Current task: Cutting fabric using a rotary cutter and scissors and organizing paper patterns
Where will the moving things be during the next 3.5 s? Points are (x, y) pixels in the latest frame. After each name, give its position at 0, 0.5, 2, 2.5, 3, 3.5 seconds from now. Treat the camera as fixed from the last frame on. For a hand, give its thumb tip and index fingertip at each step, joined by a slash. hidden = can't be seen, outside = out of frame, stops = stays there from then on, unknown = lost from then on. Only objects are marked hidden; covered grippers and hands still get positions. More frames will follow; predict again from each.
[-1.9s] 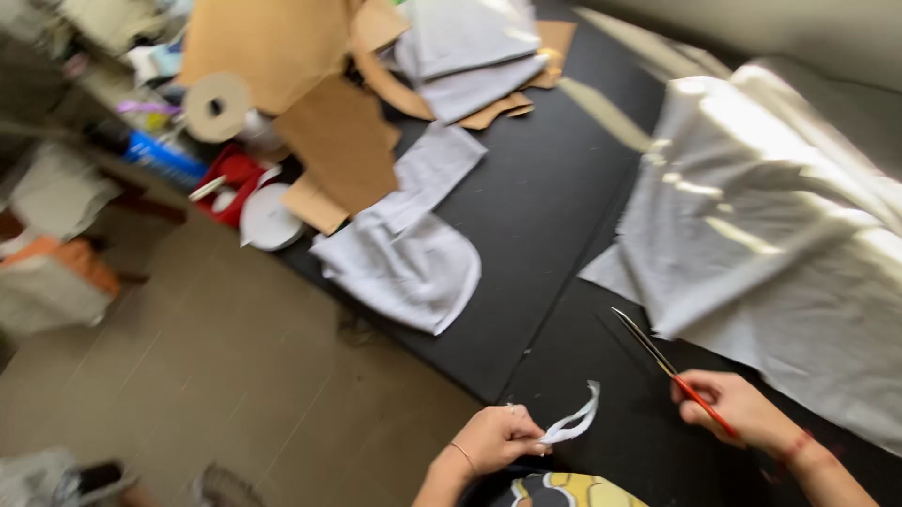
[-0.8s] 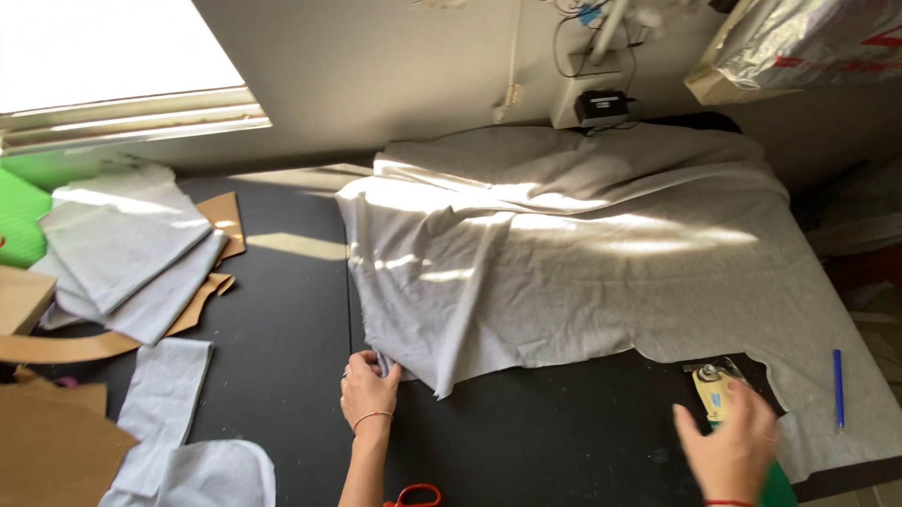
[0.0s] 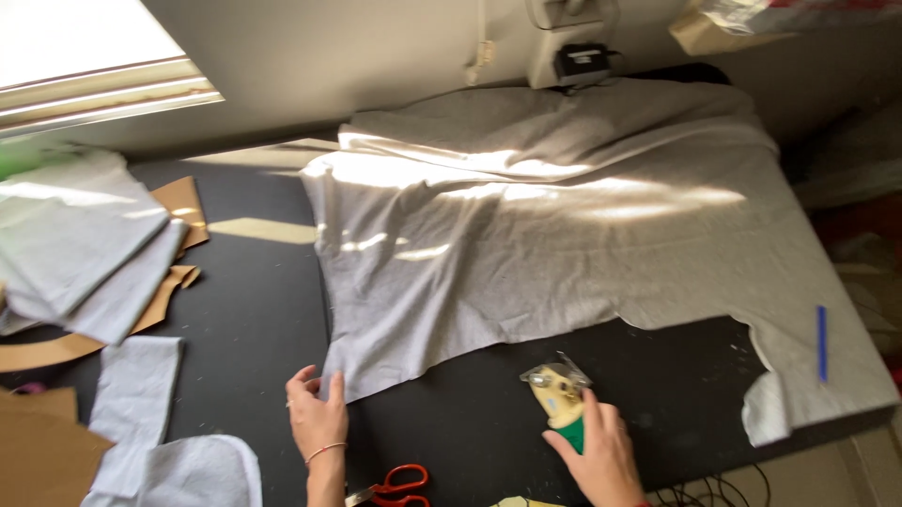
red-handled scissors: (375, 491) (375, 491) (375, 491) (375, 491) (375, 491) outside
large gray fabric sheet: (557, 225) (562, 227) (397, 110) (524, 242) (549, 259) (420, 267)
green electric rotary cutter: (569, 420) (556, 431) (556, 431) (556, 431) (556, 431) (549, 454)
blue pen: (822, 342) (813, 332) hidden hidden hidden (570, 457)
left hand: (336, 376)/(313, 371) (344, 380)/(319, 383) outside/(18, 231) (250, 390)/(275, 363) (304, 457)/(291, 448) outside/(393, 500)
right hand: (554, 434)/(588, 393) (804, 348)/(819, 333) unknown

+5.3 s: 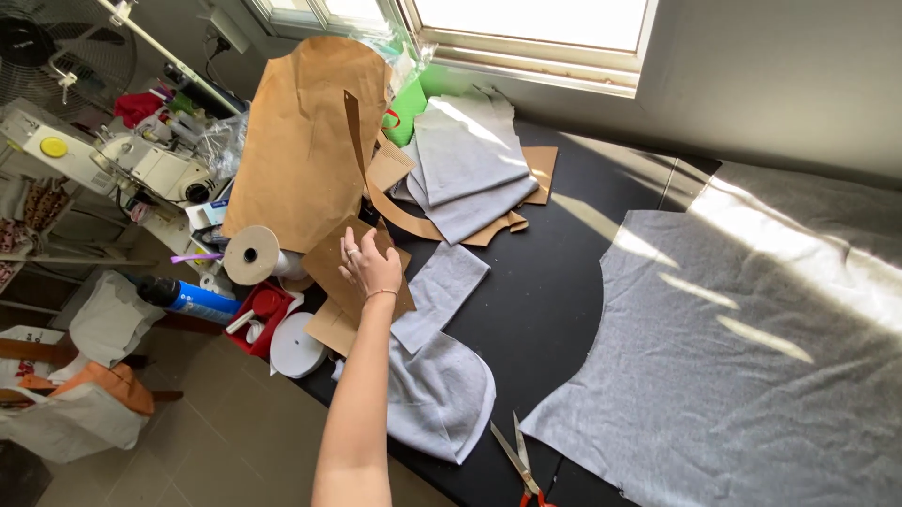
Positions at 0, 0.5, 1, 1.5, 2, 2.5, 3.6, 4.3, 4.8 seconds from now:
large brown paper sleeve pattern: (303, 141) (282, 138) (497, 177) (831, 440) (803, 440) (769, 427) (778, 439) (774, 420) (774, 420)
left hand: (391, 254)/(375, 234) (315, 179)/(301, 155) (533, 308)/(550, 313) outside (615, 456)/(635, 428) (596, 418)/(583, 421) (599, 424)/(585, 422) (684, 472)/(649, 407) (690, 474)/(650, 401)

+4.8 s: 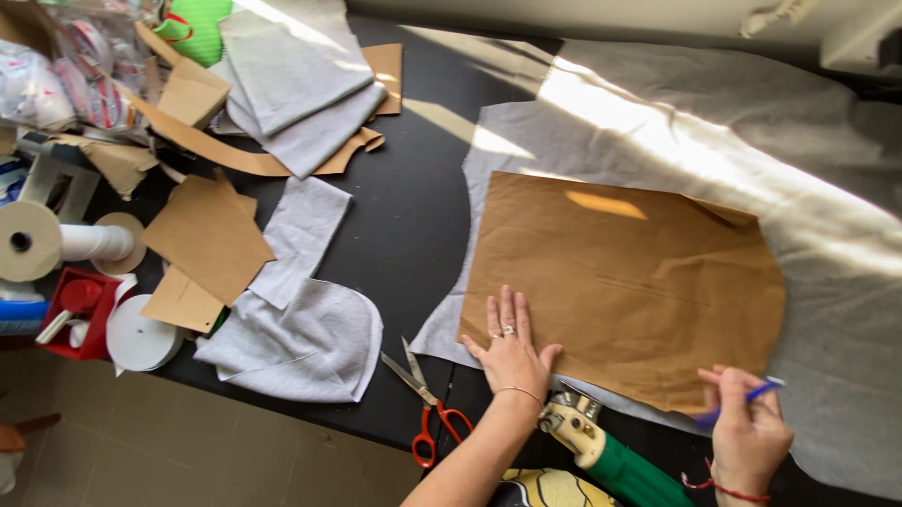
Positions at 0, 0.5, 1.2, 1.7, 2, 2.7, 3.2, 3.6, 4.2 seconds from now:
blue pen: (738, 401) (459, 287) (495, 204) (534, 144) (544, 161) (691, 182) (697, 181) (750, 190) (793, 213)
left hand: (559, 346)/(519, 292) (556, 340)/(517, 306) (556, 336)/(516, 280) (554, 318)/(523, 279) (546, 235)/(527, 198) (676, 258)/(692, 240) (734, 236)/(720, 230) (744, 229)/(769, 205) (736, 229)/(779, 202)
right hand: (720, 370)/(714, 376) (448, 299)/(453, 304) (481, 220)/(482, 220) (514, 150)/(519, 151) (525, 159)/(528, 159) (667, 181)/(671, 180) (676, 181)/(680, 177) (727, 191)/(733, 183) (785, 204)/(786, 198)

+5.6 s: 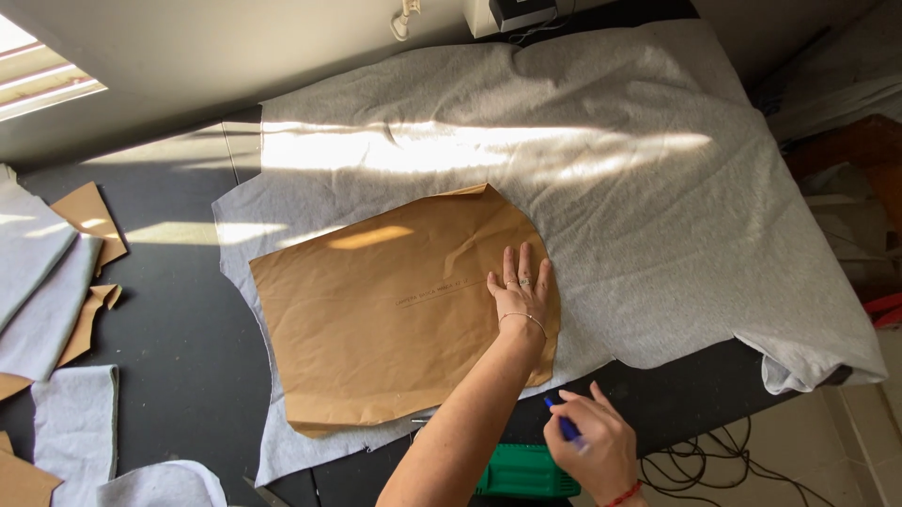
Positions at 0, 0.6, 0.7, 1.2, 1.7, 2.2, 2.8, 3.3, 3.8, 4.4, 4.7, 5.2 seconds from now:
green electric rotary cutter: (514, 472) (514, 472) (514, 472) (514, 472) (514, 472) (514, 472) (514, 472) (493, 461) (612, 471) (583, 453) (583, 427) (599, 362)
blue pen: (565, 424) (574, 325) (570, 325) (344, 405) (450, 369) (531, 354) (658, 293) (667, 286) stops
large brown paper sleeve pattern: (402, 310) (402, 310) (402, 310) (402, 310) (402, 310) (402, 310) (423, 309) (317, 326) (121, 375) stops
left hand: (527, 316)/(545, 263) (352, 400)/(333, 371) (332, 411)/(312, 394) (325, 425)/(329, 382) (321, 432)/(326, 383) (318, 435)/(323, 389) (308, 416)/(288, 391) (185, 437)/(179, 438) (227, 474)/(209, 458) (515, 408)/(528, 395) stops
right hand: (560, 409)/(557, 408) (557, 326)/(541, 320) (538, 323)/(525, 323) (315, 445)/(307, 440) (420, 410)/(415, 405) (507, 386)/(505, 386) (627, 291)/(644, 318) outside/(501, 447) outside/(589, 482) (546, 449)/(576, 444) (548, 418)/(572, 424) (563, 354)/(583, 356)

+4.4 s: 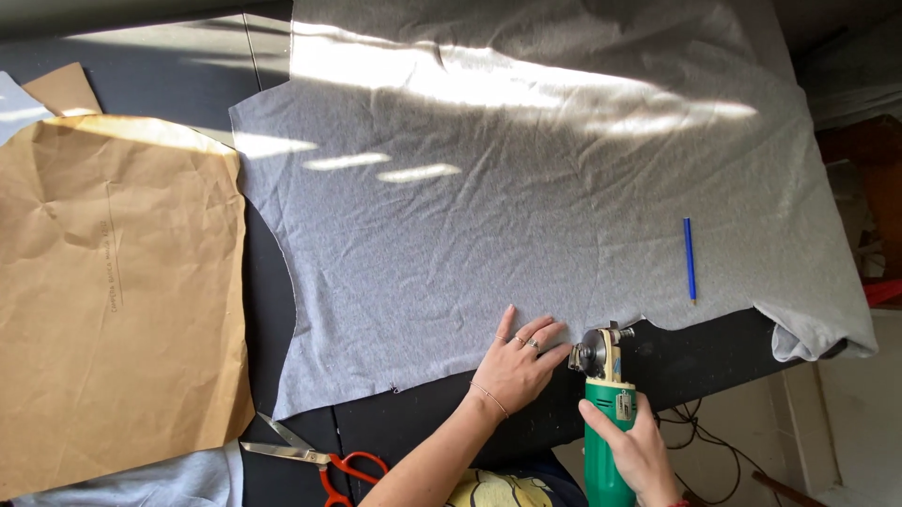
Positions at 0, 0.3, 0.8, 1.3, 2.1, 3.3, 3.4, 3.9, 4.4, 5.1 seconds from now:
green electric rotary cutter: (609, 408) (614, 383) (636, 321) (647, 252) (599, 146) (529, 85) (521, 87) (497, 94) (475, 107) (473, 107)
left hand: (552, 361)/(567, 348) (552, 363)/(564, 350) (553, 362)/(564, 351) (557, 356)/(566, 346) (552, 312)/(554, 307) (486, 215)/(489, 185) (486, 219)/(489, 186) (484, 220)/(487, 189) (481, 218)/(483, 191) (393, 169)/(375, 140)
right hand: (586, 401)/(607, 399) (593, 371)/(608, 379) (612, 309)/(625, 314) (623, 245)/(630, 234) (574, 145)/(580, 138) (552, 94)/(524, 92) (541, 95)/(520, 91) (518, 104)/(505, 94) (494, 117)/(476, 107) (488, 120)/(476, 103)

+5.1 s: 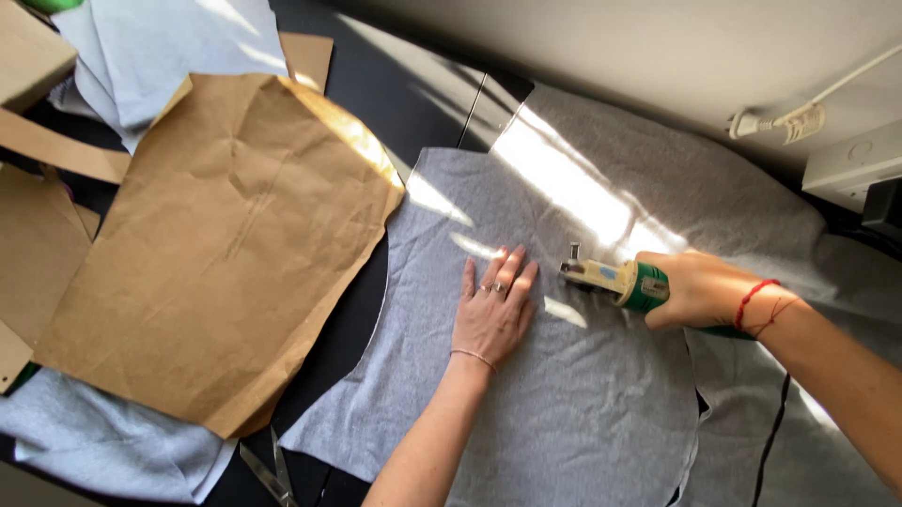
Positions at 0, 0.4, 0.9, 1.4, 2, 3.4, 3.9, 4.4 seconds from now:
green electric rotary cutter: (640, 284) (692, 297) outside outside outside hidden hidden outside
left hand: (529, 297)/(531, 264) (540, 301)/(536, 259) (557, 319)/(575, 297) (638, 499)/(655, 431) outside unknown
right hand: (653, 319)/(649, 291) (710, 341)/(692, 301) outside unknown

